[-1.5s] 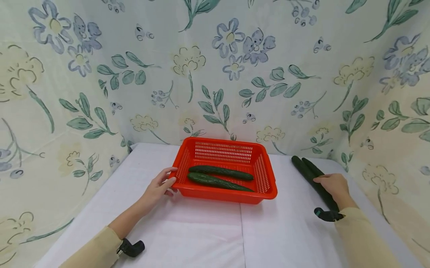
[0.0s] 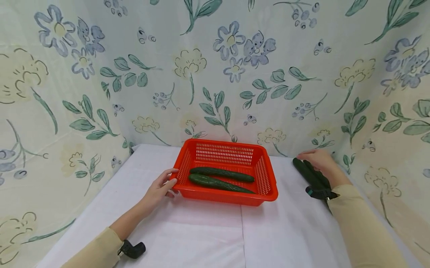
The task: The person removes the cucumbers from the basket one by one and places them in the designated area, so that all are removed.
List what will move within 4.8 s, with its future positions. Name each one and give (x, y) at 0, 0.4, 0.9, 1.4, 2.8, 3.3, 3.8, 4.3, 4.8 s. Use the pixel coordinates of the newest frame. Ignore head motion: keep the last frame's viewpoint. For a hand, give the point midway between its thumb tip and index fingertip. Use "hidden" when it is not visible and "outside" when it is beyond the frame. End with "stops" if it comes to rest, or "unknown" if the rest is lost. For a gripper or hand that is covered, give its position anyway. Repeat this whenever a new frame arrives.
right hand: (302, 156) (297, 152) (287, 147) (276, 144) (237, 148) (231, 153) (227, 159) (227, 165) (227, 170)

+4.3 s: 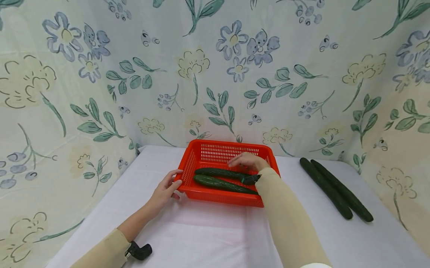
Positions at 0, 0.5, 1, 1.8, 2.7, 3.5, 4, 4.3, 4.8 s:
dark green cucumber: (227, 173) (227, 173) (227, 173) (227, 174) (227, 174) (229, 169) (230, 164) (233, 160) (238, 153)
right hand: (232, 166) (232, 170) (231, 173) (231, 173) (232, 174) (233, 170) (234, 164) (235, 160) (241, 154)

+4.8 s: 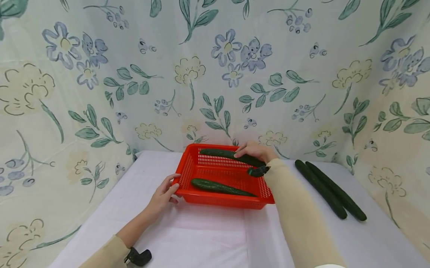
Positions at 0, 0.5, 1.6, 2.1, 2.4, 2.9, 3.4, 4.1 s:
dark green cucumber: (234, 156) (242, 149) (274, 150) (288, 154) (295, 158) (302, 166) (305, 171) (307, 181)
right hand: (237, 156) (244, 151) (274, 150) (290, 153) (299, 159) (307, 167) (312, 172) (313, 181)

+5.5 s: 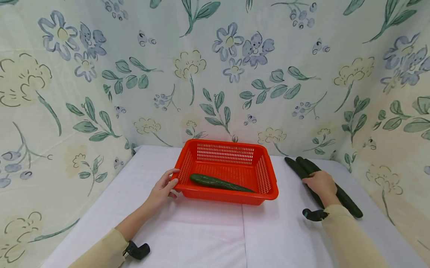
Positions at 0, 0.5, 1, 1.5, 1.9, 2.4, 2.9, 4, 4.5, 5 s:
right hand: (312, 181) (313, 179) (310, 172) (303, 165) (296, 156) (281, 149) (269, 147) (238, 155) (229, 164) (222, 171)

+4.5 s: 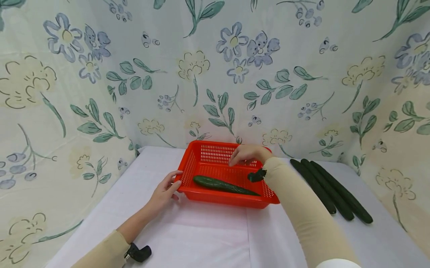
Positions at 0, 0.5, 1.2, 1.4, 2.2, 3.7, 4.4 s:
tapered green cucumber: (224, 186) (224, 186) (224, 186) (225, 187) (227, 181) (227, 175) (228, 175)
right hand: (233, 166) (226, 173) (224, 184) (225, 185) (228, 180) (229, 175) (233, 175)

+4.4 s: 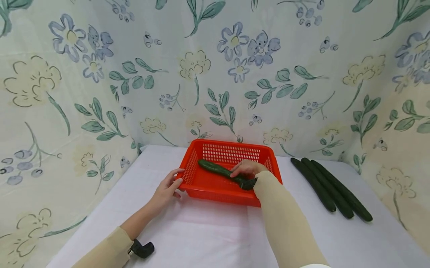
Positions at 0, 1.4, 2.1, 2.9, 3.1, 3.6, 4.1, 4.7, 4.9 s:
tapered green cucumber: (228, 173) (229, 174) (229, 173) (229, 171) (229, 171) (229, 170) (229, 171) (230, 167) (232, 165)
right hand: (234, 174) (233, 175) (233, 175) (234, 172) (234, 172) (234, 172) (234, 172) (235, 168) (236, 166)

